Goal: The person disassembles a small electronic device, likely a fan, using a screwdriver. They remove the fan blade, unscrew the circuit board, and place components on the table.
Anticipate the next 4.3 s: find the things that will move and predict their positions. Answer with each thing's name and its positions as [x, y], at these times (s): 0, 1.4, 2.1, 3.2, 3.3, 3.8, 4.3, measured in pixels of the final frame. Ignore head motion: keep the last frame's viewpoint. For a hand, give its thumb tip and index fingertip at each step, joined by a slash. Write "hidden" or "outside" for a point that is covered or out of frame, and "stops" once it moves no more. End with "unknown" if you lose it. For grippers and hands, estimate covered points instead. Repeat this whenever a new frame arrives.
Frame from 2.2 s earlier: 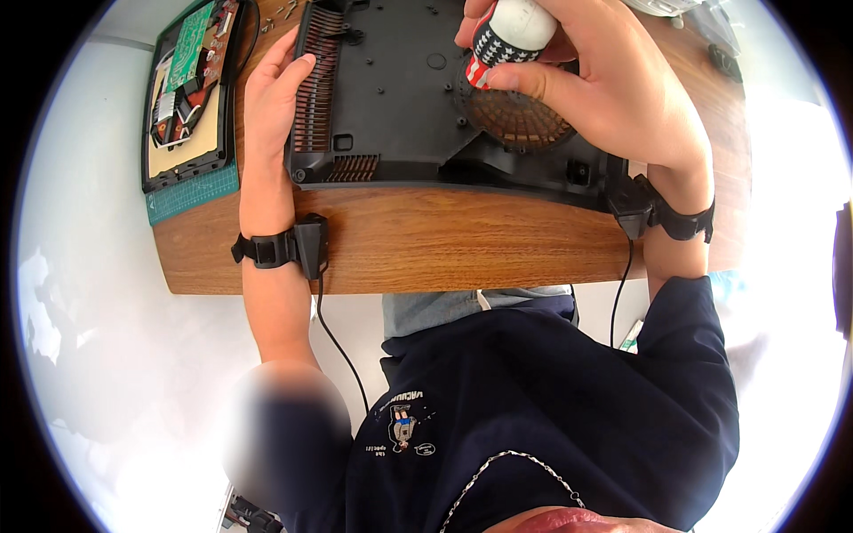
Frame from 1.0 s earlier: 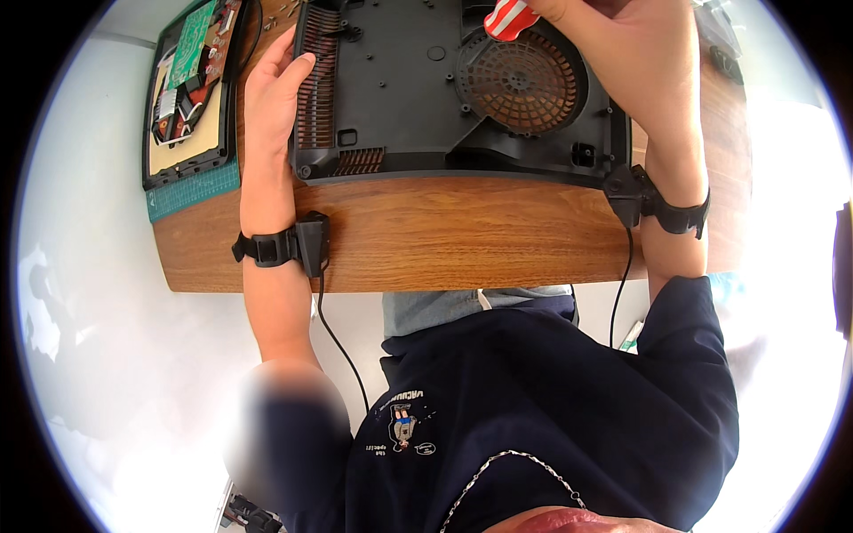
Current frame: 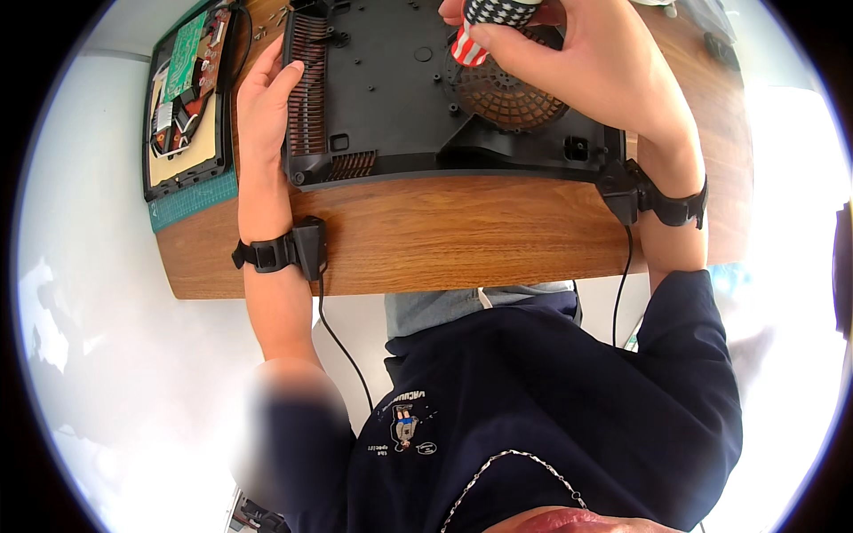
stars-and-stripes screwdriver: [480, 29] [484, 32] [495, 26] [484, 29] [485, 28] [491, 26] [499, 30]
right hand: [473, 37]/outside [492, 16]/outside outside [483, 14]/outside [486, 18]/outside outside [517, 28]/outside

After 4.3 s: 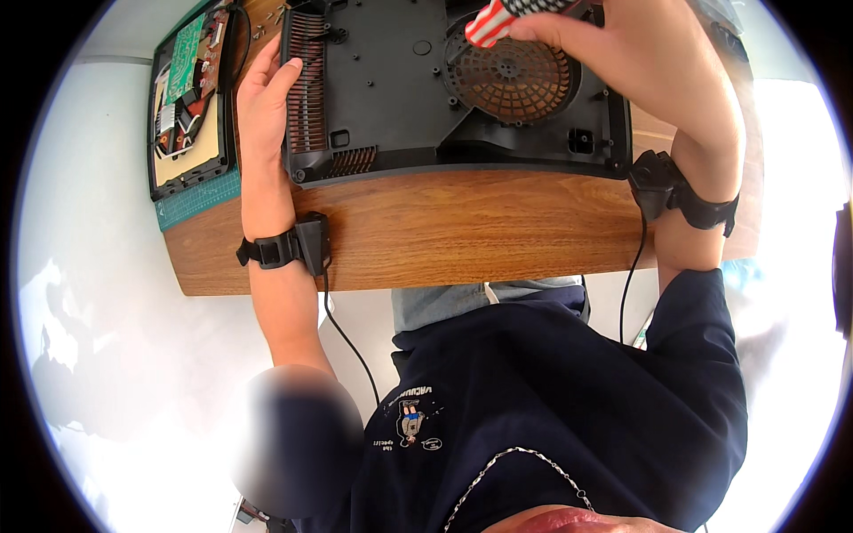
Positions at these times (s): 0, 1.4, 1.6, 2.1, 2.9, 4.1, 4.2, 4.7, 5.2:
stars-and-stripes screwdriver: [497, 19] [493, 15] [495, 17] [487, 14] [487, 10] [465, 8] [459, 9] [479, 6] [474, 2]
right hand: [515, 16]/outside outside [529, 1]/outside outside outside [462, 6]/outside [462, 10]/outside outside outside

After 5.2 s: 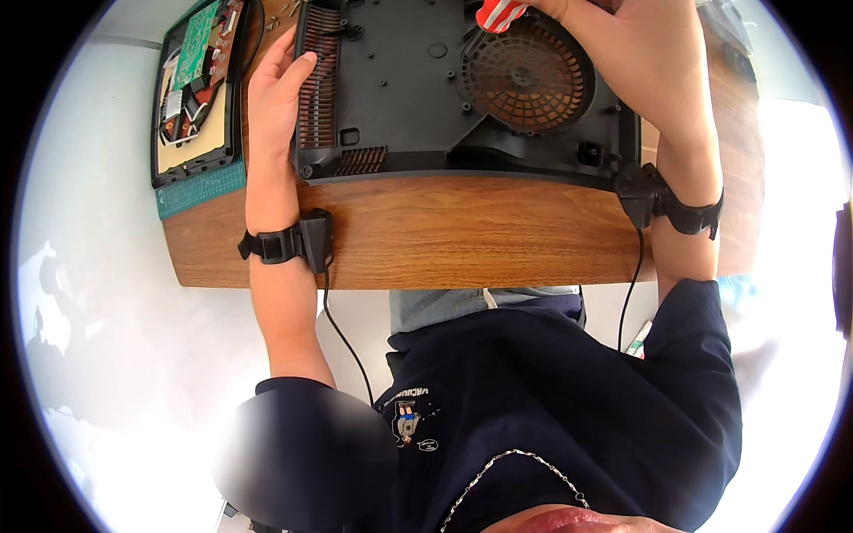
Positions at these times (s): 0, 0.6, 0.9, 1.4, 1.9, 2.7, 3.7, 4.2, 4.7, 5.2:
stars-and-stripes screwdriver: [503, 12] [513, 5] [503, 10] [507, 11] [513, 14] [493, 17] [524, 5] [511, 10] stops
right hand: outside outside outside outside outside [510, 10]/outside unknown

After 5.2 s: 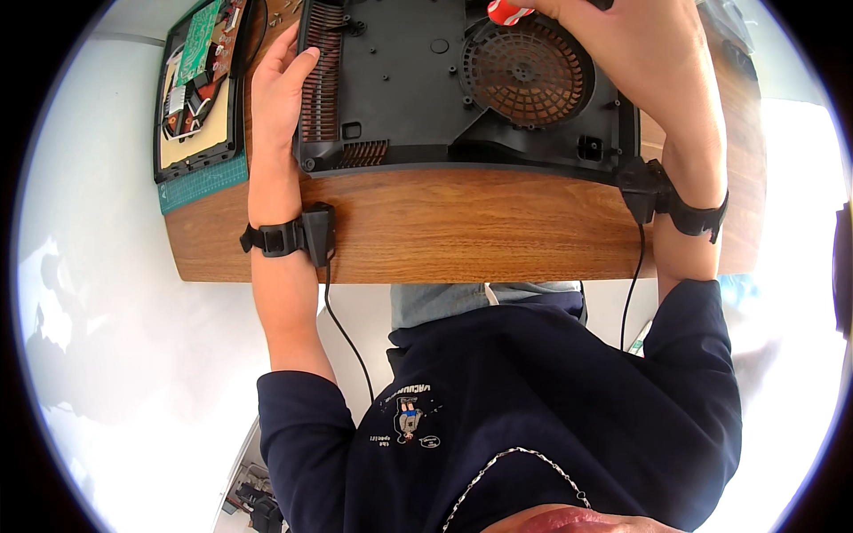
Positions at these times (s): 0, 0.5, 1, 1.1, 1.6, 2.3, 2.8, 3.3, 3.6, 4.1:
stars-and-stripes screwdriver: [510, 9] [459, 9] [523, 3] [521, 3] [525, 5] [519, 7] [513, 11] [517, 9] [521, 11] hidden
right hand: outside outside outside outside outside outside outside outside [543, 14]/outside outside

